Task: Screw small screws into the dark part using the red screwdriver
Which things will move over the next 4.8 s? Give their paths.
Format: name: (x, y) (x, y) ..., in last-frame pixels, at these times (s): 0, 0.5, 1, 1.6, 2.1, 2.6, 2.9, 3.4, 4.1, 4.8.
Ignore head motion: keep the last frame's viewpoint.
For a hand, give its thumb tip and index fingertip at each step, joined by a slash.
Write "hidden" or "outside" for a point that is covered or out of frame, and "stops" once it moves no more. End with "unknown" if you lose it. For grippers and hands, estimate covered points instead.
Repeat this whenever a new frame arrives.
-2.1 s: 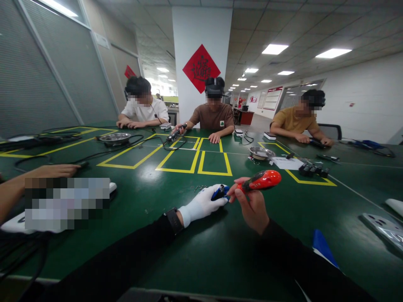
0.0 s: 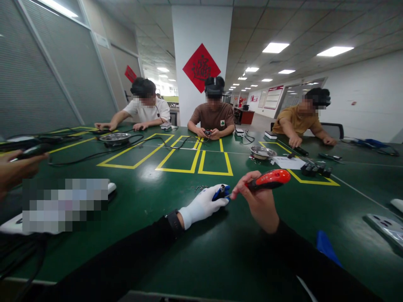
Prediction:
red and black screwdriver: (259, 183) (251, 184) (253, 181) (267, 173) (254, 178) (247, 181) (243, 182) (239, 183) (245, 181) (239, 195)
left hand: (229, 200)/(229, 192) (229, 204)/(229, 193) (229, 200)/(229, 194) (227, 201)/(225, 178) (219, 190)/(222, 172) (204, 178)/(200, 171) (208, 181)/(202, 169) (206, 183)/(201, 168) (214, 188)/(212, 173) (207, 175)/(208, 180)
right hand: (239, 185)/(243, 182) (236, 191)/(233, 186) (241, 188)/(237, 185) (259, 173)/(257, 173) (248, 175)/(244, 176) (237, 183)/(238, 179) (235, 183)/(235, 180) (236, 184)/(235, 181) (246, 179)/(245, 176) (236, 192)/(234, 191)

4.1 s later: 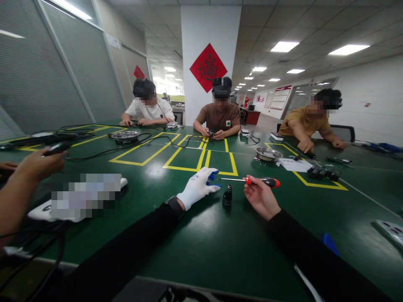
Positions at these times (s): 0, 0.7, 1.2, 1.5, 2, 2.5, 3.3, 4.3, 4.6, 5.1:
red and black screwdriver: (252, 180) (246, 193) (240, 206) (240, 209) stops
left hand: (220, 186)/(218, 172) (213, 174)/(214, 179) (215, 174)/(217, 180) (218, 177)/(222, 182) (227, 185)/(228, 190) (222, 178)/(224, 180) (229, 205)/(230, 184) (227, 204)/(226, 194) (228, 204)/(229, 192) (226, 205)/(229, 190)
right hand: (252, 179)/(250, 176) (241, 191)/(240, 190) (243, 199)/(234, 202) (241, 188)/(236, 184) (233, 193)/(233, 192) (239, 186)/(237, 185) (236, 196)/(236, 196) (231, 199)/(230, 200) (241, 190)/(238, 190) (243, 203)/(230, 205)

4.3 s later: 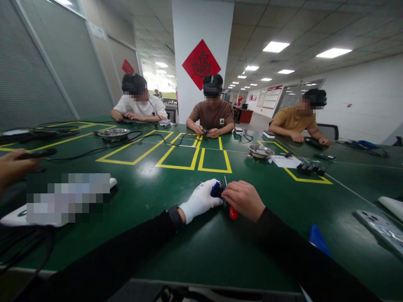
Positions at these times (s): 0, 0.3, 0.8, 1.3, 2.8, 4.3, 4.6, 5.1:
red and black screwdriver: (232, 210) (232, 210) (231, 203) (244, 170) (258, 176) (256, 176) (265, 190) (251, 175)
left hand: (221, 201)/(221, 191) (222, 201)/(223, 189) (221, 202)/(223, 187) (224, 200)/(222, 181) (226, 197)/(227, 182) (226, 197)/(227, 185) (227, 197)/(226, 191) (227, 196)/(226, 191)
right hand: (225, 195)/(224, 197) (235, 187)/(232, 187) (237, 199)/(225, 202) (244, 176)/(241, 169) (244, 183)/(241, 179) (244, 182)/(240, 178) (240, 183)/(244, 187) (240, 179)/(242, 167)

